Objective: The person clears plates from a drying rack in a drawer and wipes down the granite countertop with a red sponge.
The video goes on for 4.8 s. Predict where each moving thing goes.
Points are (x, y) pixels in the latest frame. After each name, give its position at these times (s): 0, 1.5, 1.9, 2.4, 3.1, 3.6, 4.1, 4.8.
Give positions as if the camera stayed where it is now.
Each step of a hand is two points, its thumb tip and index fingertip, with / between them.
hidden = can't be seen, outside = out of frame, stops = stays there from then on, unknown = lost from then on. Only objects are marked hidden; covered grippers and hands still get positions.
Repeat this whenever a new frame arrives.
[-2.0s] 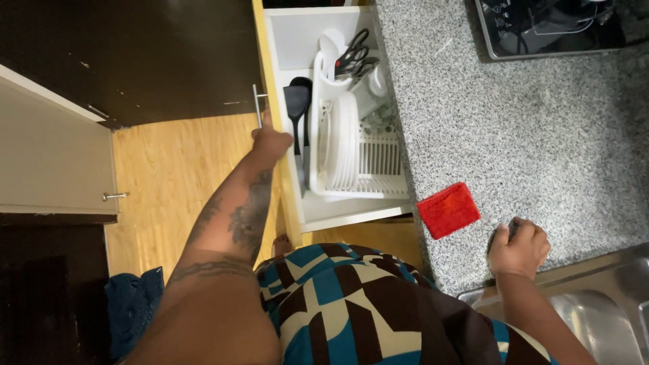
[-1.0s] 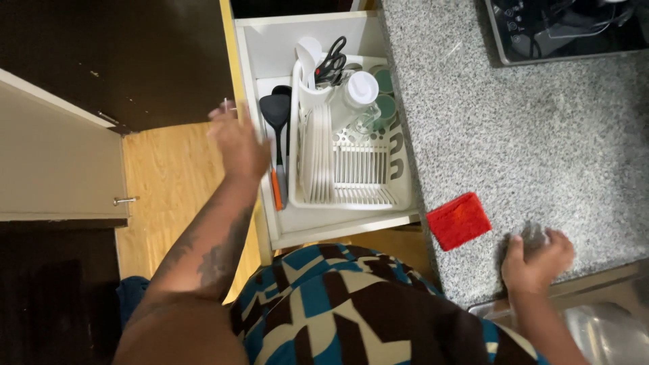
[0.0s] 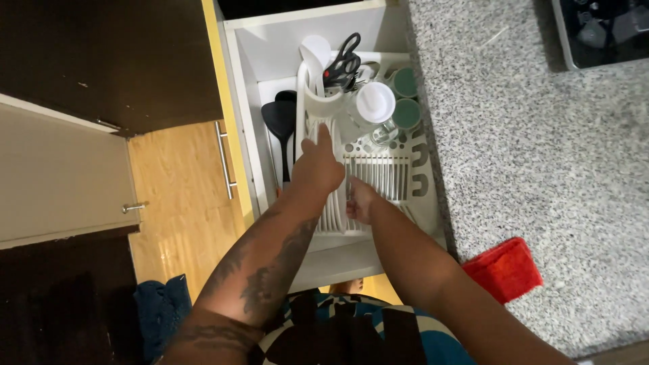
stack of white plates: (331, 182) (332, 169) (330, 170) (323, 175) (324, 177) (329, 170) (324, 174) (314, 178)
left hand: (335, 164)/(320, 125) (337, 168)/(324, 127) (323, 170)/(314, 129) (301, 178)/(294, 135) (319, 179)/(304, 133) (340, 181)/(322, 134) (317, 174)/(298, 126) (294, 184)/(266, 130)
right hand: (351, 177)/(346, 195) (330, 178)/(322, 185) (334, 177)/(324, 182) (335, 180)/(330, 183) (334, 184)/(325, 185) (336, 185)/(326, 186) (334, 184)/(322, 186) (336, 178)/(325, 184)

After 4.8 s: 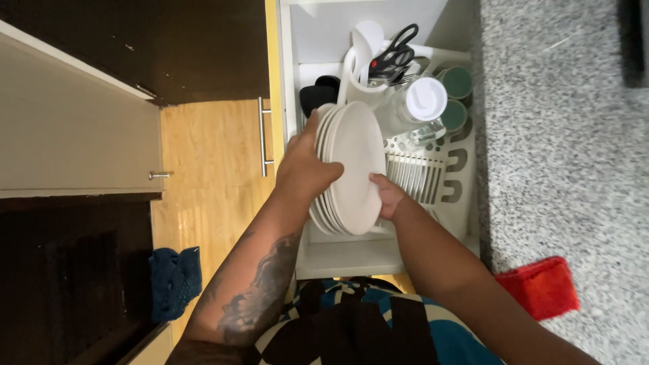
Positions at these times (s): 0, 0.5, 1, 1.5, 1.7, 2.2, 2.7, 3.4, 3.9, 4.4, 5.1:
white drawer with yellow front: (373, 134) (373, 134) (373, 134) (373, 134) (373, 134) (373, 134) (373, 134) (380, 151) (409, 144) (417, 126) (434, 129)
stack of white plates: (350, 168) (380, 192) (396, 193) (407, 196) (408, 194) (406, 190) (436, 196) stops
red sponge cloth: (542, 287) (542, 287) (542, 287) (542, 287) (542, 287) (542, 287) (542, 287) (531, 279) (557, 298) outside outside
left hand: (335, 170)/(312, 111) (354, 178)/(342, 146) (362, 176)/(351, 155) (373, 168)/(362, 153) (369, 168)/(359, 157) (374, 180)/(372, 159) (286, 176)/(243, 143) (320, 171)/(304, 161) (370, 171)/(360, 160) (396, 157)/(384, 150) (424, 160)/(411, 152)
right hand: (367, 172)/(353, 176) (406, 195)/(404, 201) (423, 197)/(427, 204) (432, 205)/(436, 214) (437, 201)/(441, 212) (439, 188)/(460, 194) (484, 308)/(478, 275) (494, 286)/(534, 254) (531, 303)/(559, 279) outside outside

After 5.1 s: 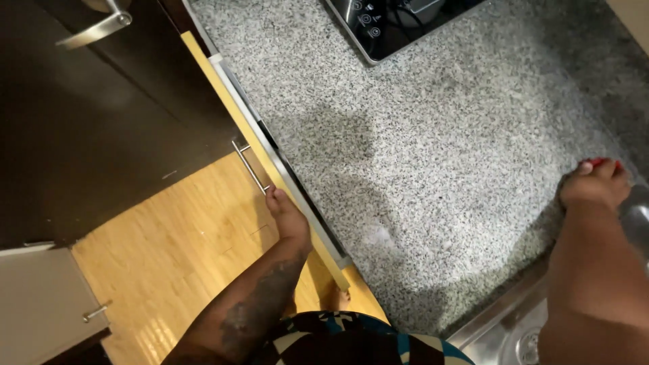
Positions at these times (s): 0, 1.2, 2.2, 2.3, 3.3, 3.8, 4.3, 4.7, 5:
white drawer with yellow front: (272, 162) (275, 177) (223, 217) (223, 216) (219, 188) stops
red sponge cloth: (602, 165) (596, 177) (578, 192) (579, 193) (572, 201) (569, 201) stops
clear pitcher with white lid: (261, 149) (261, 149) (261, 149) (261, 149) (261, 149) (265, 141) (192, 138) (168, 147) (171, 142)
left hand: (274, 192)/(271, 186) (281, 221)/(255, 189) (188, 273)/(164, 237) (187, 273)/(162, 239) (288, 179)/(234, 157) (288, 152)/(241, 138) (222, 145)/(160, 135) (192, 144)/(148, 142) (190, 132)/(139, 137)
right hand: (590, 161)/(605, 165) (590, 172)/(590, 174) (565, 192)/(577, 200) (565, 193)/(574, 200) (554, 197)/(581, 196) (554, 200)/(574, 199) (551, 200)/(577, 194) stops

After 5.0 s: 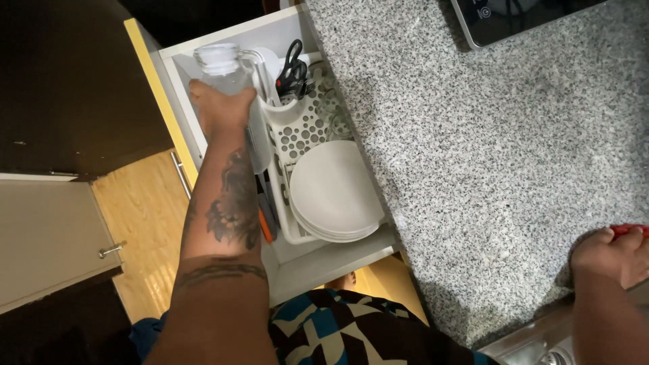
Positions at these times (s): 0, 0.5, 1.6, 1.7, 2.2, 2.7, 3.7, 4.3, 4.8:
red sponge cloth: (629, 231) (629, 230) (626, 231) (628, 232) (622, 252) stops
clear pitcher with white lid: (231, 96) (240, 108) (238, 109) (237, 110) (237, 109) (237, 98) (244, 111) (248, 118) (241, 146)
white plastic dish rack: (314, 138) (314, 138) (314, 138) (314, 138) (314, 138) (331, 133) (330, 126) (326, 126) (302, 139)
left hand: (252, 89)/(197, 84) (257, 102)/(215, 105) (251, 102)/(213, 110) (252, 102)/(213, 110) (255, 101)/(218, 106) (257, 98)/(220, 103) (263, 113)/(218, 104) (259, 109)/(215, 103) (208, 135)/(159, 124)
right hand: (613, 229)/(640, 228) (614, 227)/(645, 228) (615, 229)/(627, 231) (616, 230)/(635, 234) (429, 218)/(433, 204) (290, 239)/(289, 235) (316, 236)/(313, 232) (297, 240)/(290, 226) (368, 258)/(359, 227)

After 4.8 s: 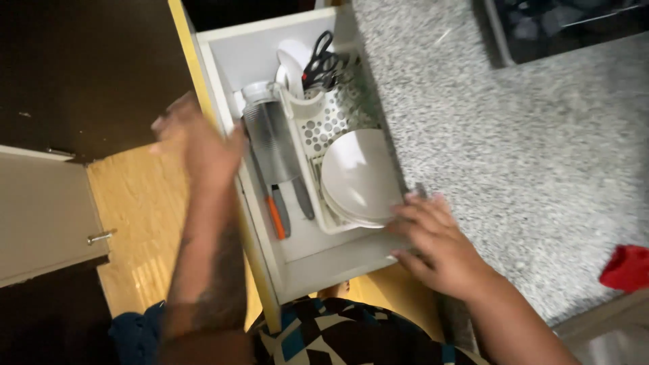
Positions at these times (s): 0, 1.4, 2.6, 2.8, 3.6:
white drawer with yellow front: (294, 157) (349, 143) (367, 155) (367, 152) (374, 147)
left hand: (241, 119)/(192, 103) (314, 109)/(311, 113) (347, 106)/(350, 121) (349, 111)/(349, 122) (359, 97)/(358, 105)
right hand: (392, 254)/(386, 222) (405, 252)/(416, 218) (404, 256)/(412, 224) (407, 256)/(414, 224) (413, 249)/(416, 230)

